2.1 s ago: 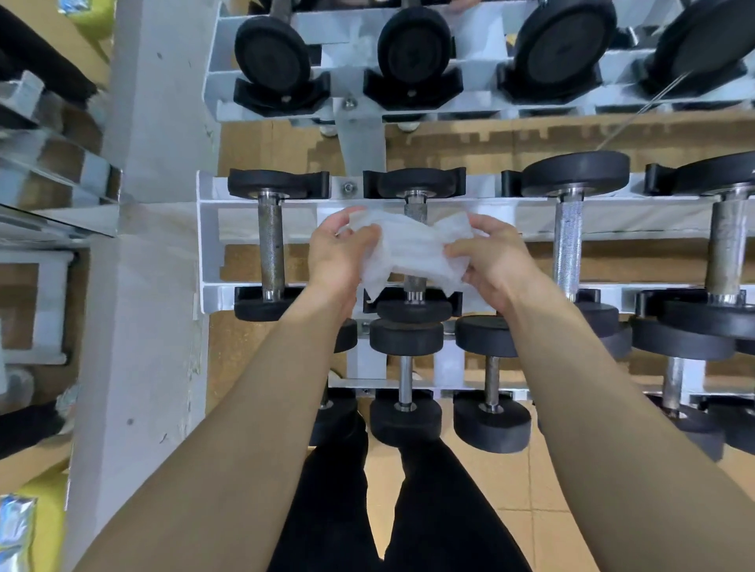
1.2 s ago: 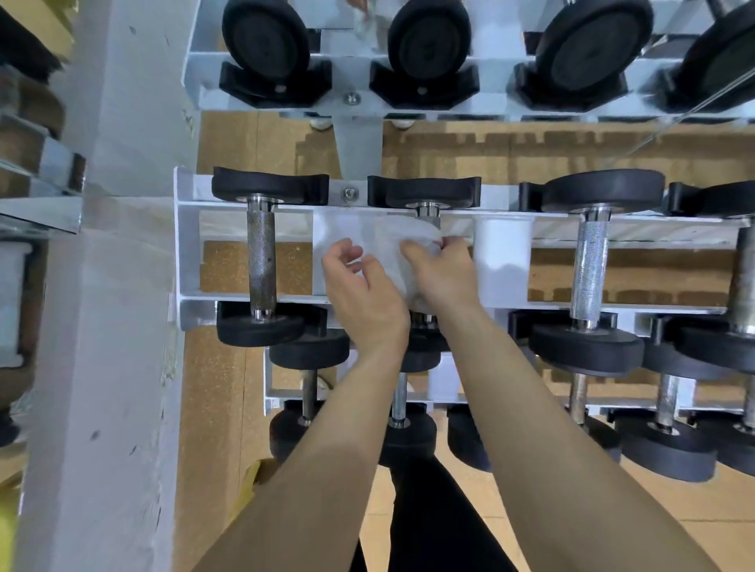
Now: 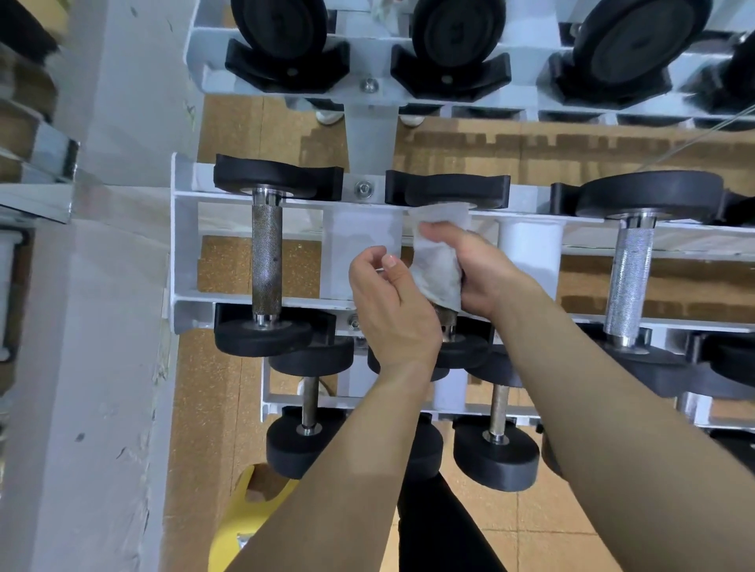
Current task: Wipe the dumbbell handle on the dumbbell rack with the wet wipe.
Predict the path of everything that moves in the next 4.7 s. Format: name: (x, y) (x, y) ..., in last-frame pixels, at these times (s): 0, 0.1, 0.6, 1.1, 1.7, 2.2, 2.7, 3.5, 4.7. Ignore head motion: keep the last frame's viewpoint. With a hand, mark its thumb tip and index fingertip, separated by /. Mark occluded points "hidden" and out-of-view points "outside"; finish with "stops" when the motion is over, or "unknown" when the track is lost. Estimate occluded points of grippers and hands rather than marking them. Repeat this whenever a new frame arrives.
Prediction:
white wet wipe: (438, 259) (439, 257) (437, 249) (441, 261) (444, 263) (441, 267) (428, 271) (452, 288) (464, 264)
left hand: (385, 259)/(385, 252) (384, 259)/(385, 252) (388, 256)/(387, 250) (421, 248)/(426, 252) (421, 249)/(420, 264) (390, 263)/(401, 253) (369, 277)/(383, 264) (432, 296)/(452, 263) (483, 235)/(453, 242)
right hand: (407, 233)/(400, 244) (413, 250)/(413, 251) (412, 228)/(410, 237) (446, 266)/(431, 261) (464, 222)/(460, 244) (471, 263)/(450, 256) (488, 277)/(469, 272) (512, 259)/(470, 267) (506, 291)/(501, 277)

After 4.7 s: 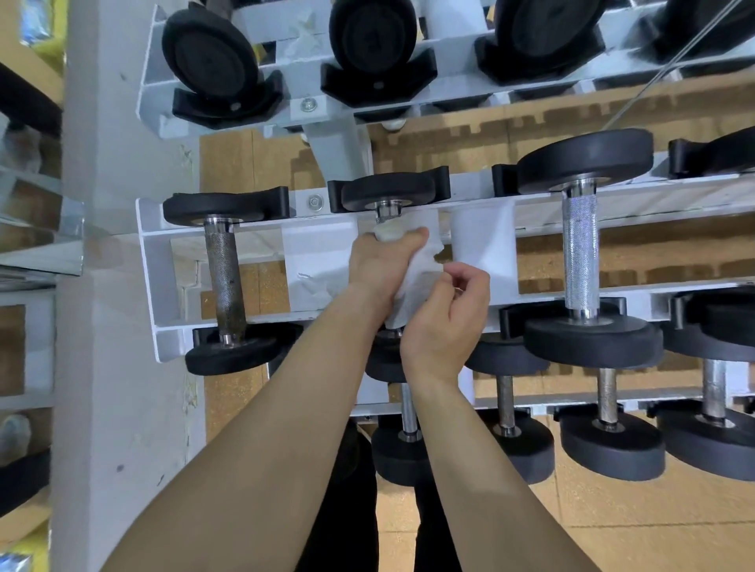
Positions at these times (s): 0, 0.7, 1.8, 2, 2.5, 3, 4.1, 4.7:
white wet wipe: (415, 259) (408, 252) (410, 267) (413, 270) (408, 263) (401, 274) (392, 298) (391, 287)
left hand: (426, 228)/(403, 239) (428, 218)/(423, 223) (431, 269)/(422, 274) (427, 240)/(414, 244) (417, 270)/(409, 272) (362, 284)/(378, 290) (377, 282)/(382, 297) (355, 287)/(365, 273)
right hand: (448, 280)/(444, 267) (448, 279)/(442, 269) (452, 277)/(450, 266) (451, 276)/(448, 266) (451, 272)/(448, 263) (437, 275)/(440, 257) (418, 300)/(418, 266) (430, 277)/(417, 255)

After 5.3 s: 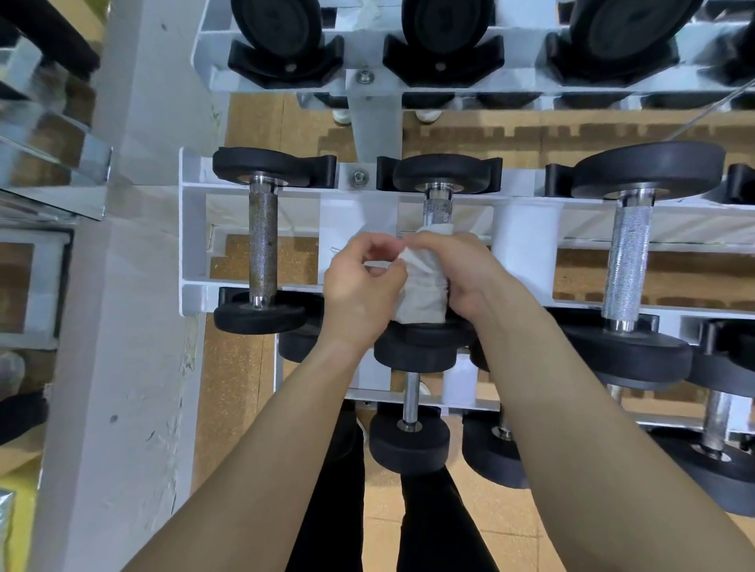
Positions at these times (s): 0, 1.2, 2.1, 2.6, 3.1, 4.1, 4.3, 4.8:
white wet wipe: (422, 281) (429, 278) (447, 277) (429, 275) (424, 273) (426, 272) (427, 275) (454, 277)
left hand: (398, 259)/(401, 246) (437, 275)/(435, 257) (407, 262)/(404, 261) (387, 265)/(388, 262) (400, 250)/(422, 241) (419, 261)/(420, 271) (420, 273)/(417, 280) (430, 271)/(430, 278)
right hand: (400, 243)/(404, 244) (450, 291)/(440, 269) (518, 270)/(515, 274) (473, 267)/(476, 272) (447, 250)/(452, 256) (405, 287)/(419, 262) (412, 299)/(424, 264) (454, 269)/(455, 283)

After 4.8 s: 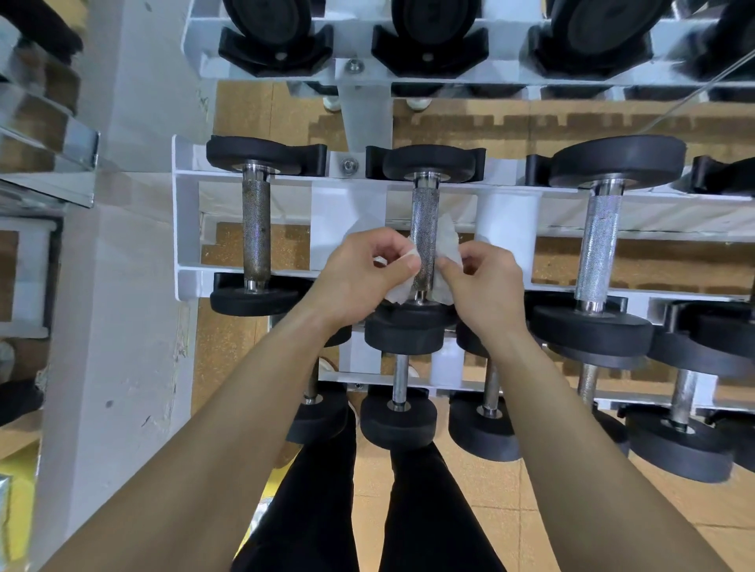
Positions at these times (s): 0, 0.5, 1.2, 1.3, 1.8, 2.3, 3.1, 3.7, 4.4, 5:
white wet wipe: (439, 262) (433, 264) (443, 268) (439, 267) (434, 271) (435, 276) (396, 280) (506, 314) (636, 323) (618, 229)
left hand: (416, 255)/(416, 263) (421, 256)/(419, 262) (425, 256)/(426, 265) (421, 261)/(421, 270) (398, 247)/(399, 259) (397, 251)/(403, 262) (396, 234)/(396, 245) (486, 292)/(487, 277) (646, 294)/(647, 303) (592, 232)/(580, 218)
right hand: (439, 254)/(440, 268) (443, 251)/(443, 258) (448, 254)/(445, 260) (445, 254)/(442, 258) (440, 258)/(439, 265) (443, 264)/(442, 271) (397, 239)/(390, 250) (555, 289)/(525, 273) (700, 284)/(675, 267) (682, 206)/(680, 216)

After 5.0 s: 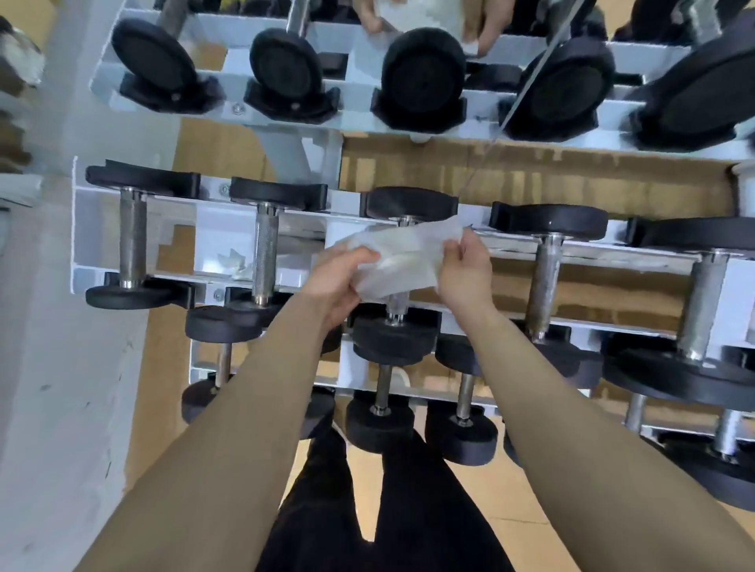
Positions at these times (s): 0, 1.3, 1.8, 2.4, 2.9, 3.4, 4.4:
white wet wipe: (403, 257) (398, 258) (405, 248) (388, 256) (391, 248) (397, 249) (402, 251)
left hand: (379, 258)/(380, 246) (359, 252)/(361, 249) (383, 254)/(392, 229) (344, 256)/(357, 257) (347, 251)/(361, 257) stops
right hand: (454, 242)/(445, 250) (425, 252)/(440, 264) (425, 248)/(431, 241) (377, 232)/(370, 239) (371, 226)/(373, 233) (377, 247)/(386, 247) (374, 269)/(379, 278)

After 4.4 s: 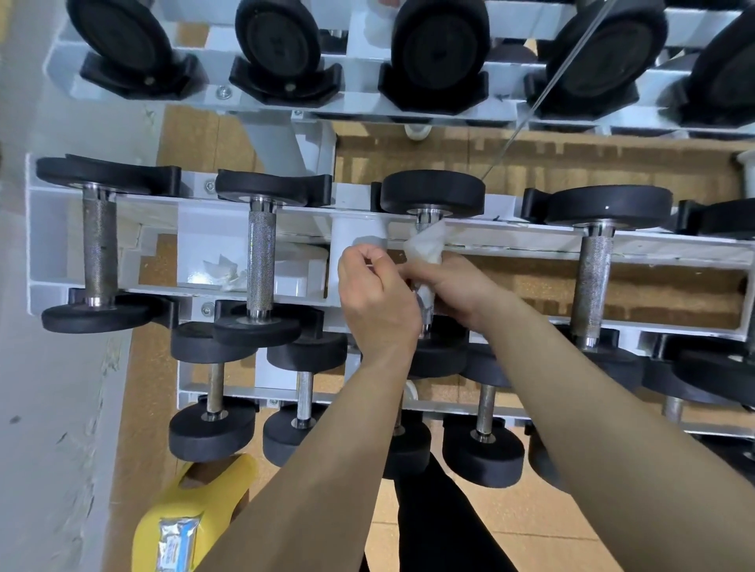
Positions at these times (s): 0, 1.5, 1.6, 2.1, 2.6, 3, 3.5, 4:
white wet wipe: (425, 250) (423, 262) (416, 264) (442, 248) (436, 257) (441, 254) (429, 248) (434, 267)
left hand: (367, 254)/(382, 261) (398, 277)/(375, 234) (385, 282)/(361, 254) (455, 238)/(426, 248) (461, 247)/(441, 258) (468, 245)/(458, 246) (447, 257)/(427, 263) (457, 275)/(449, 281)
right hand: (394, 271)/(398, 282) (476, 228)/(473, 266) (468, 231)/(463, 255) (470, 296)/(475, 281) (465, 290)/(465, 281) (468, 291)/(468, 279) stops

